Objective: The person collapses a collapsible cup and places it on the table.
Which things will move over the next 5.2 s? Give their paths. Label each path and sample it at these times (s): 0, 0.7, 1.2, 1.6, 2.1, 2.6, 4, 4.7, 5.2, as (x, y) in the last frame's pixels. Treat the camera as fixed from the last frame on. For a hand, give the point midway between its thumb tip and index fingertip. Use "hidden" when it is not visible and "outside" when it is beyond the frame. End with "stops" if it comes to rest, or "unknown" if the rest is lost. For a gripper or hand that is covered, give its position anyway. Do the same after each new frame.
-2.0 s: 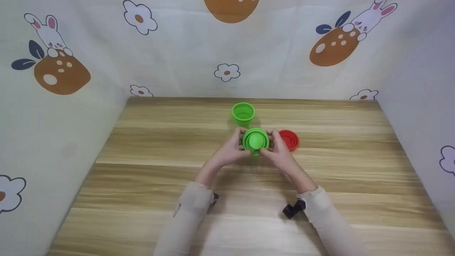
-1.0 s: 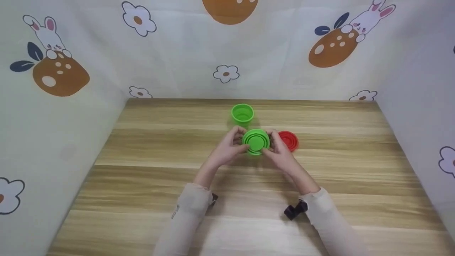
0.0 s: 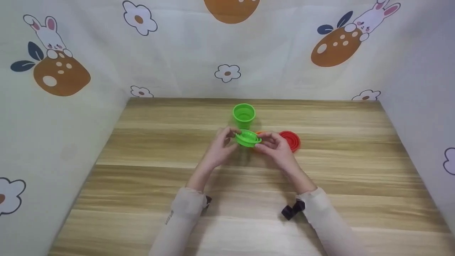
green collapsible cup: (247, 139) (225, 135) (221, 138) (219, 139) (220, 141) (216, 143) stops
green collapsible cup: (244, 115) (244, 115) (244, 115) (244, 115) (244, 115) (244, 115) (244, 115) (246, 120) (249, 124)
left hand: (237, 142) (216, 142) (215, 146) (215, 147) (214, 146) (217, 143) (232, 114) (239, 113) (241, 122)
right hand: (254, 143) (228, 141) (225, 144) (225, 145) (226, 144) (226, 144) (257, 110) (252, 115) (255, 120)

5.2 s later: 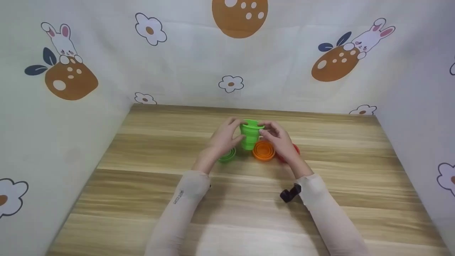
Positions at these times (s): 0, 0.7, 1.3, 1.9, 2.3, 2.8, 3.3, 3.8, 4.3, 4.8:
green collapsible cup: (250, 134) (253, 147) (256, 152) (256, 150) (256, 148) (258, 148) (256, 148) (254, 147) (256, 149) (254, 144)
left hand: (243, 131) (247, 141) (251, 145) (250, 146) (249, 143) (249, 144) (247, 146) (246, 144) (249, 144) (247, 138)
right hand: (256, 129) (257, 140) (258, 145) stops

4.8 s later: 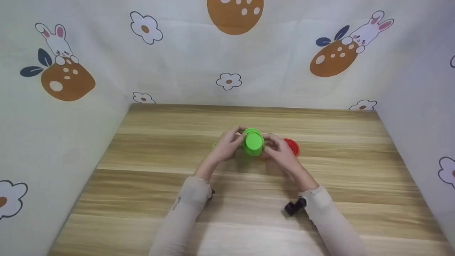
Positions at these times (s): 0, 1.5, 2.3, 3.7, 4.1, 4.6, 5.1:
left hand: (245, 136) (246, 140) (242, 140) (248, 146) (247, 144) (245, 143) (247, 147)

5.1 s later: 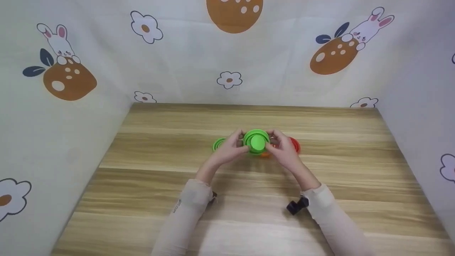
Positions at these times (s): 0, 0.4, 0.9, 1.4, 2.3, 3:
green collapsible cup: (257, 142) (254, 141) (256, 140) (257, 140) (258, 140) (254, 131)
left hand: (247, 145) (245, 144) (249, 146) (249, 144) (247, 137) (244, 133)

